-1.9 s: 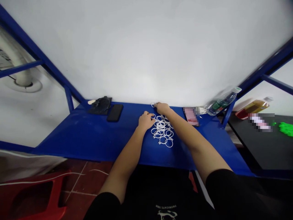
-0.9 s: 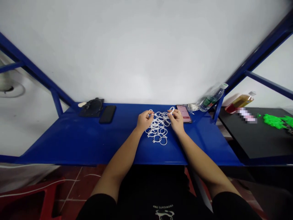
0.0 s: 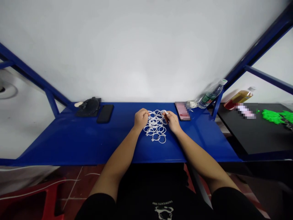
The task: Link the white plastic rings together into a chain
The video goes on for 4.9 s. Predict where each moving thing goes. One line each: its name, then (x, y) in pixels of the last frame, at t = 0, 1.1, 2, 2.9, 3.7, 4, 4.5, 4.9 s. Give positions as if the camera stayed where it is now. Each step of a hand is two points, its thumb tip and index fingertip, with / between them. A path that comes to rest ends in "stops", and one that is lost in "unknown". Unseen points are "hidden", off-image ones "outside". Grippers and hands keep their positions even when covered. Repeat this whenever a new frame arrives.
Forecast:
white plastic ring: (164, 113) (169, 113) (159, 119) hidden hidden hidden hidden hidden
left hand: (145, 114)/(149, 116) (151, 113)/(152, 111) (152, 114)/(152, 112) (156, 118)/(155, 111) (154, 126)/(155, 121) (151, 121)/(150, 122) (152, 115)/(151, 115) (152, 114)/(151, 113)
right hand: (167, 114)/(162, 115) (167, 116)/(164, 117) (158, 119)/(160, 121) (155, 121)/(156, 110) (160, 139)/(159, 120) (158, 137)/(157, 119) (159, 111)/(159, 113) (155, 116)/(158, 120)

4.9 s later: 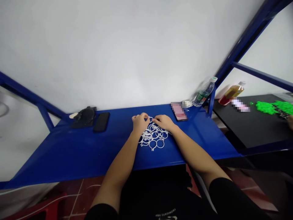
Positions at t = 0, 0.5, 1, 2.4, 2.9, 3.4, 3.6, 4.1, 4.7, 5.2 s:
white plastic ring: (151, 119) (151, 115) (153, 118) (143, 112) stops
white plastic ring: hidden hidden hidden hidden (158, 122) (157, 115) (155, 118) (153, 114) (153, 114) (150, 112)
left hand: (148, 118)/(148, 117) (151, 116)/(152, 116) (152, 116)/(153, 117) (152, 121)/(154, 120) (152, 120)/(151, 117) (152, 119)/(154, 117) (153, 117)/(154, 114) (151, 115)/(153, 115) (152, 116)/(154, 115) (149, 115)/(150, 111)
right hand: (152, 119)/(155, 123) (153, 117)/(151, 114) (154, 116)/(152, 117) (155, 119)/(151, 115) (158, 122)/(156, 122) (159, 114)/(158, 114) (156, 116)/(156, 116) (153, 117)/(152, 116) (154, 116)/(152, 115) (152, 113)/(151, 113)

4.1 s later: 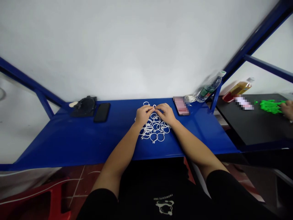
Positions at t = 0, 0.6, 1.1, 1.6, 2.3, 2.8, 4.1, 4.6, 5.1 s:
white plastic ring: hidden hidden hidden (157, 117) (155, 112) (156, 111) (144, 107) (146, 108) (146, 108)
left hand: (153, 108)/(154, 108) (153, 109)/(155, 108) (150, 108)/(152, 104) (154, 120)/(159, 117) (156, 114)/(157, 109) (156, 111)/(156, 111) (145, 106)/(145, 105) (151, 111)/(152, 110) (156, 113)/(158, 111)
right hand: (155, 110)/(153, 109) (156, 109)/(154, 108) (154, 106)/(153, 106) (160, 112)/(158, 112) (159, 111)/(157, 110) (158, 112)/(157, 111) (160, 114)/(157, 114) (159, 113)/(159, 114) (160, 110)/(160, 112)

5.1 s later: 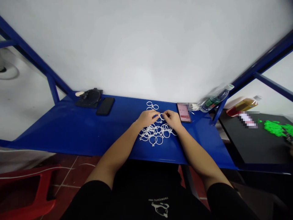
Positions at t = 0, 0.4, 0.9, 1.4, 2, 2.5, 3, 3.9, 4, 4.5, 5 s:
white plastic ring: (162, 116) (160, 114) (160, 116) (144, 100) hidden hidden (144, 99) (149, 104) (147, 106) (147, 106) hidden
white plastic ring: hidden hidden hidden (158, 119) (160, 115) (160, 115) (160, 115) (163, 111) (163, 110) (162, 112) (149, 105)
left hand: (158, 116)/(161, 114) (159, 114)/(160, 114) (159, 114)/(160, 115) (149, 108)/(150, 108) (154, 111)/(155, 112) (147, 103)/(145, 105) (147, 98)/(143, 99) (155, 108)/(154, 107) (158, 111)/(158, 108) (160, 114)/(161, 114) (149, 106)/(150, 106)
right hand: (163, 114)/(163, 115) (161, 115)/(161, 115) (162, 114)/(161, 114) (161, 121)/(158, 120) (162, 117)/(161, 118) (162, 117)/(161, 118) (162, 118)/(161, 118) (164, 113)/(162, 108) (165, 113)/(162, 108) (163, 114)/(161, 114) (162, 116)/(159, 115)

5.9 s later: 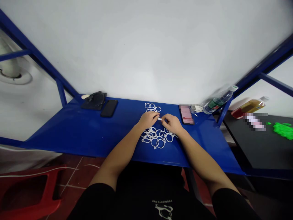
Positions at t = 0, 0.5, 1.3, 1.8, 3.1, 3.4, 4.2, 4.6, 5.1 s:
white plastic ring: (160, 119) (161, 116) (148, 108) (143, 111) stops
white plastic ring: hidden hidden hidden (167, 130) (168, 117) (167, 118) (163, 116) stops
left hand: (158, 116)/(160, 115) (160, 116)/(161, 117) (148, 107)/(149, 107) (158, 120)/(160, 118) (162, 123)/(164, 121) (163, 122)/(167, 116) (163, 120)/(160, 123) (162, 117)/(163, 115) (161, 117)/(162, 116)
right hand: (162, 120)/(161, 121) (163, 118)/(162, 119) (162, 118)/(161, 117) (164, 127)/(163, 125) (167, 114)/(166, 112) (164, 118)/(163, 113) (164, 116)/(164, 113) (163, 117)/(162, 116) (162, 117)/(162, 117)

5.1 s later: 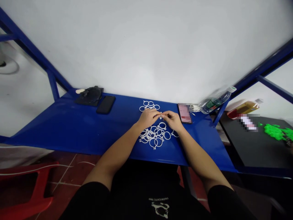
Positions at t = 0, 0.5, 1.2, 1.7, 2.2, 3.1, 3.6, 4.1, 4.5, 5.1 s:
white plastic ring: (162, 125) (162, 125) (158, 122) (160, 116) (160, 117) hidden hidden hidden hidden hidden
white plastic ring: hidden hidden hidden hidden (163, 127) (163, 127) (163, 117) (163, 113) (161, 115) (165, 111)
left hand: (160, 115)/(161, 115) (162, 127)/(163, 125) (154, 122)/(157, 120) (158, 116)/(159, 116) (159, 116)/(160, 116) (158, 117)/(157, 116) (161, 117)/(161, 112) (161, 115)/(162, 115) (159, 114)/(160, 115) (153, 119)/(151, 117)
right hand: (162, 116)/(161, 116) (166, 112)/(163, 111) (160, 118)/(159, 117) (160, 118)/(158, 116) (160, 117)/(159, 115) (163, 124)/(162, 123) (165, 115)/(165, 115) (163, 115)/(162, 111) (161, 117)/(160, 120) (164, 115)/(164, 112)

